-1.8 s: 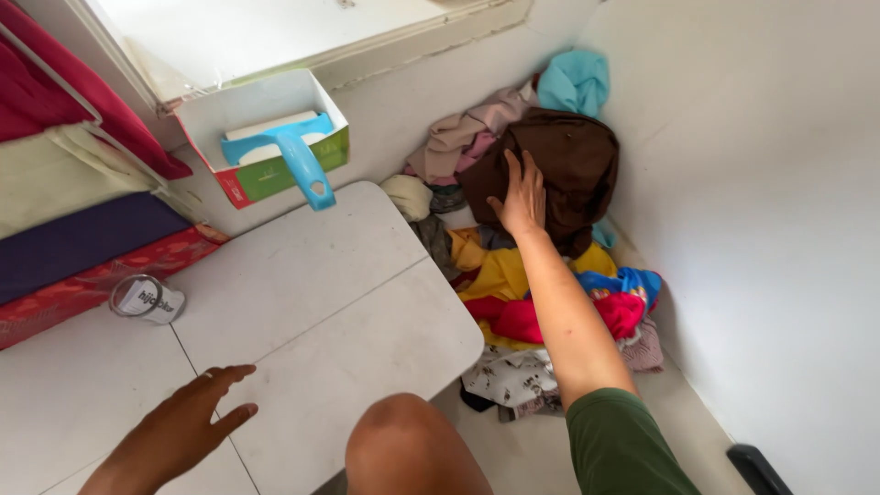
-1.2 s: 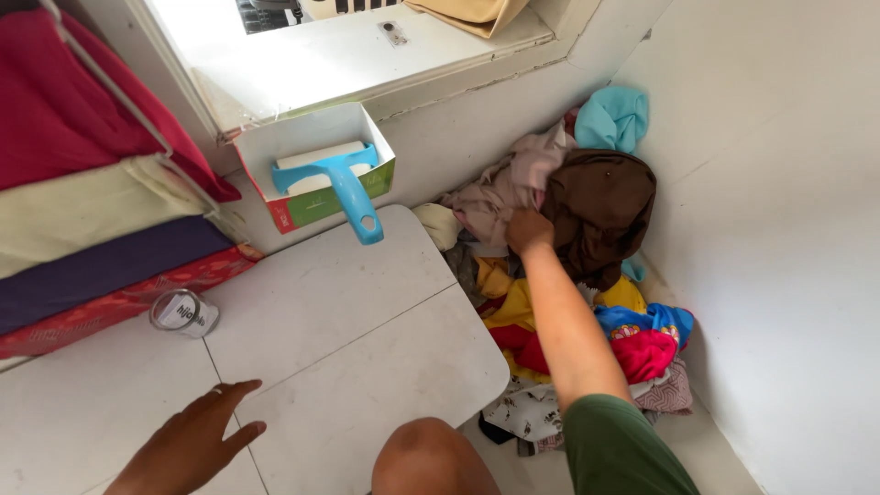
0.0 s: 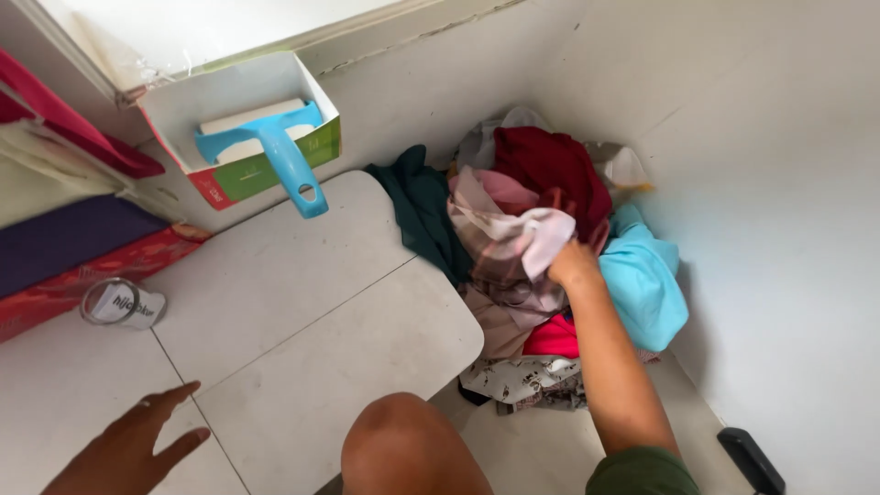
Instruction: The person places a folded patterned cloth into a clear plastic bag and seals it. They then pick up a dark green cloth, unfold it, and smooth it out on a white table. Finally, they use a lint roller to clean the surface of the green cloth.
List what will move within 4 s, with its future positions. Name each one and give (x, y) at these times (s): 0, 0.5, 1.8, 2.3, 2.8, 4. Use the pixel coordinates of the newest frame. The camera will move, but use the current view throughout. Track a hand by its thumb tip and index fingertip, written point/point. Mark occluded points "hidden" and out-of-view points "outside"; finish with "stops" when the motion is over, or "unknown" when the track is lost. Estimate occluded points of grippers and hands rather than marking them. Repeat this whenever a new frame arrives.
dark green cloth: (421, 209) (418, 211) outside outside outside outside
pink triangle-patterned cloth: (506, 247) (498, 283) stops
left hand: (204, 433)/(196, 383) (195, 443)/(187, 393) outside outside outside outside
right hand: (542, 257)/(546, 215) (425, 239)/(426, 231) outside (145, 384)/(108, 400) (225, 300)/(242, 318) (134, 493)/(130, 476)

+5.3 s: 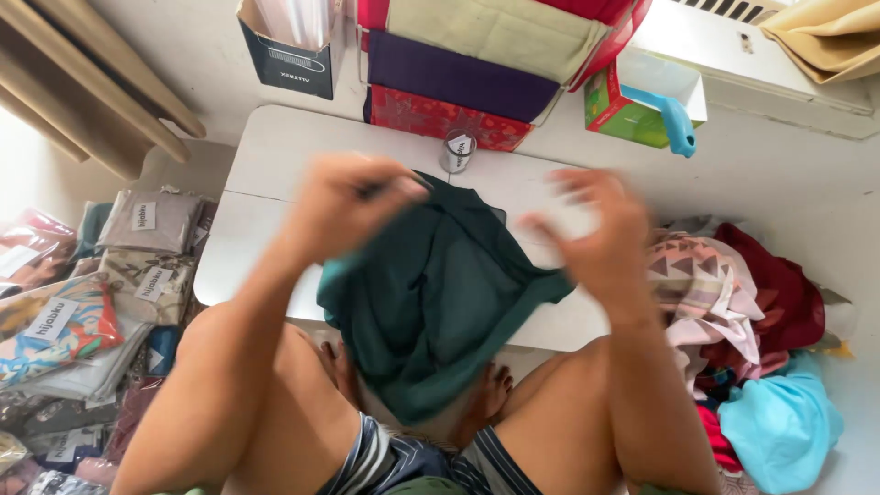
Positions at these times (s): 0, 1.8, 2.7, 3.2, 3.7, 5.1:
dark green cloth: (433, 296) (455, 250) (428, 233) (432, 236) (448, 243) (410, 290)
left hand: (418, 187)/(417, 180) (6, 131)/(35, 149) (317, 150)/(288, 141) (301, 138)/(268, 139) (313, 169)/(265, 174) (418, 153)/(430, 148)
right hand: (518, 216)/(552, 177) (584, 197)/(587, 178) (558, 203)/(547, 180) (596, 170)/(587, 165) (627, 213)/(618, 203) (488, 228)/(482, 210)

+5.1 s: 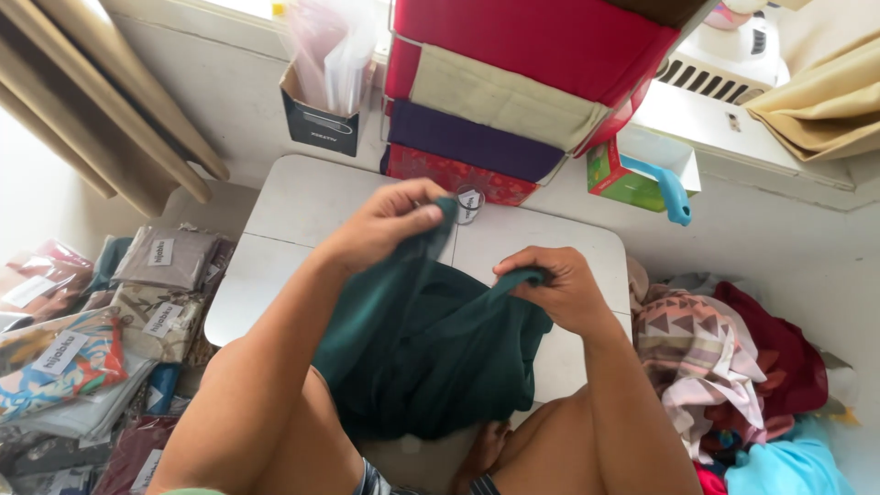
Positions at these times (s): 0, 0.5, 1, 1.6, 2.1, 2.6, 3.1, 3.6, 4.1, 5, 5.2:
dark green cloth: (426, 344) (447, 340) (448, 342) (445, 349) (453, 354) (457, 344) (466, 348) (475, 323) (450, 288) (450, 302) (440, 304)
left hand: (442, 215)/(452, 211) (494, 256)/(496, 252) (495, 256)/(499, 255) (502, 279)/(503, 259) (504, 287)/(500, 262) (482, 266)/(481, 257) (497, 285)/(499, 289) (363, 239)/(321, 281) (252, 139)/(234, 156) (249, 200)/(233, 186) (238, 204)/(231, 154)
right hand: (503, 287)/(497, 269) (508, 284)/(511, 263) (514, 278)/(510, 266) (493, 289)/(501, 270) (499, 269)/(518, 262) (538, 230)/(557, 232) (559, 214)/(578, 220) (746, 215)/(758, 225) (692, 229)/(707, 236) (671, 240)/(689, 243) (659, 246)/(680, 243)

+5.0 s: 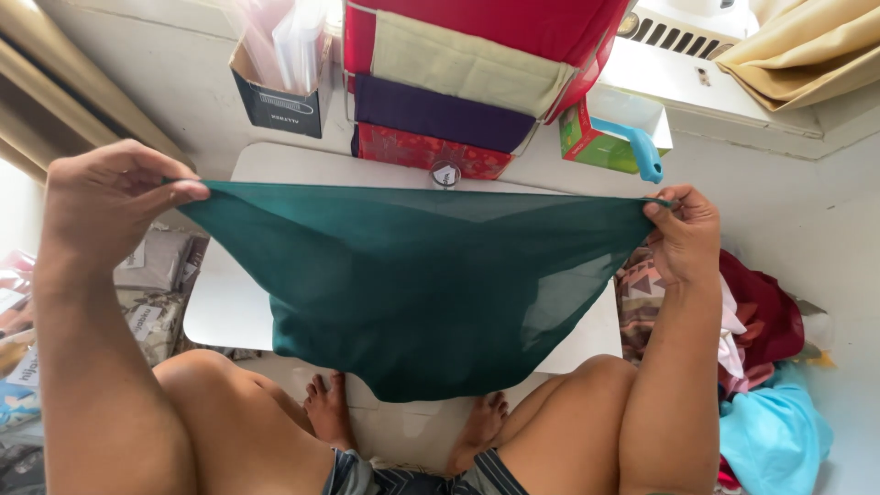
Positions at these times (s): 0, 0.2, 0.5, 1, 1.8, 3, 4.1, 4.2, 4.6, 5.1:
dark green cloth: (426, 282) (416, 284) (418, 288) (401, 281) (404, 316) (364, 291) (346, 305) (336, 308) (327, 307) (323, 317)
left hand: (206, 191)/(186, 178) (196, 198)/(181, 145) (181, 199)/(151, 200) (103, 121)/(93, 141) (440, 182)/(442, 182) (271, 102)/(282, 110) (227, 113)/(241, 117) (221, 120)/(236, 119) (58, 100)/(88, 102) (58, 104)/(90, 106)
right hand: (644, 202)/(662, 204) (633, 210)/(654, 205) (634, 205)/(653, 200) (614, 198)/(623, 188) (443, 211)/(465, 170) (393, 282)/(399, 255) (337, 327)/(336, 320) (342, 310)/(342, 305) (360, 319)/(354, 302) (362, 314)/(365, 298)

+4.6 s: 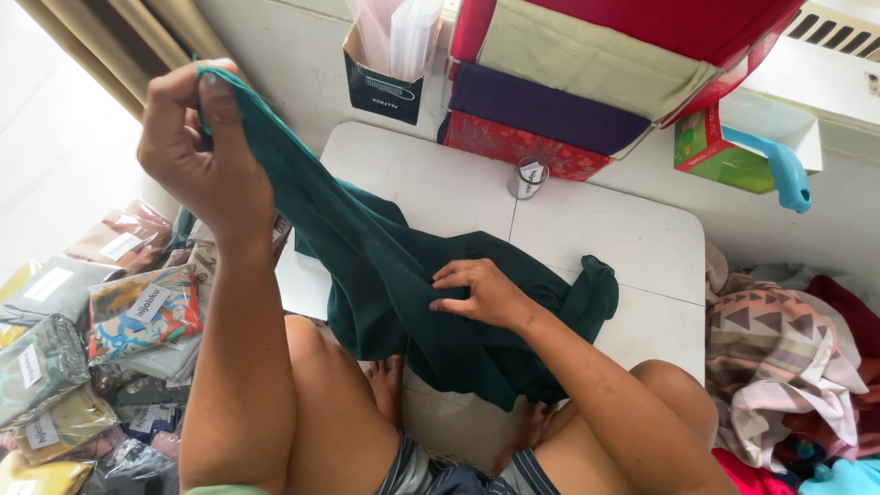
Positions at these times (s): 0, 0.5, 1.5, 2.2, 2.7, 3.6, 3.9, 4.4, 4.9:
dark green cloth: (410, 296) (405, 305) (412, 295) (418, 300) (420, 298) (411, 307) (405, 309) (413, 296) (461, 280)
left hand: (207, 72)/(228, 75) (205, 76)/(228, 79) (171, 84)/(198, 84) (238, 82)/(254, 77) (266, 93)/(285, 91) (198, 79)/(220, 87) (203, 84)/(224, 89) (158, 76)/(184, 83) (229, 68)/(246, 94)
right hand: (433, 308)/(428, 290) (436, 304)/(440, 288) (486, 230)/(476, 216) (509, 265)/(499, 264) (429, 268)/(429, 247) (433, 298)/(435, 290) (426, 325)/(420, 315) (469, 282)/(467, 284) (570, 291)/(581, 286)

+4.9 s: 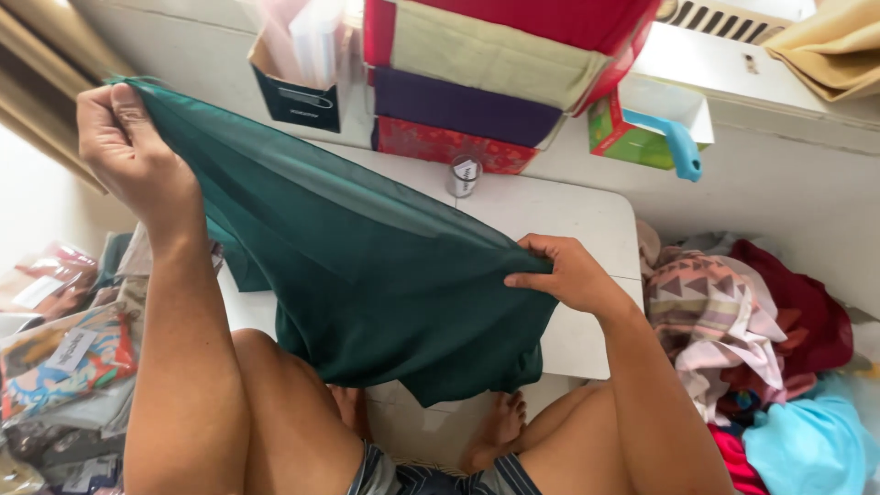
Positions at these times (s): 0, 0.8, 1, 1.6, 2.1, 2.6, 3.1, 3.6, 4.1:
dark green cloth: (392, 282) (420, 281) (420, 313) (417, 297) (411, 296) (406, 285) (401, 285) stops
left hand: (113, 89)/(138, 115) (310, 138)/(316, 155) (473, 263)/(469, 262) (430, 210)/(425, 212) (425, 225)/(421, 226) (401, 183)/(391, 187) (401, 169)/(389, 175) (380, 157)/(368, 166) (382, 157)/(373, 167)
right hand: (503, 280)/(513, 274) (514, 243)/(519, 237) (486, 260)/(495, 252) (485, 268)/(491, 259) (440, 259)/(460, 238) (483, 231)/(486, 221) (432, 281)/(461, 250) (463, 254)/(474, 248) (457, 253)/(442, 253)

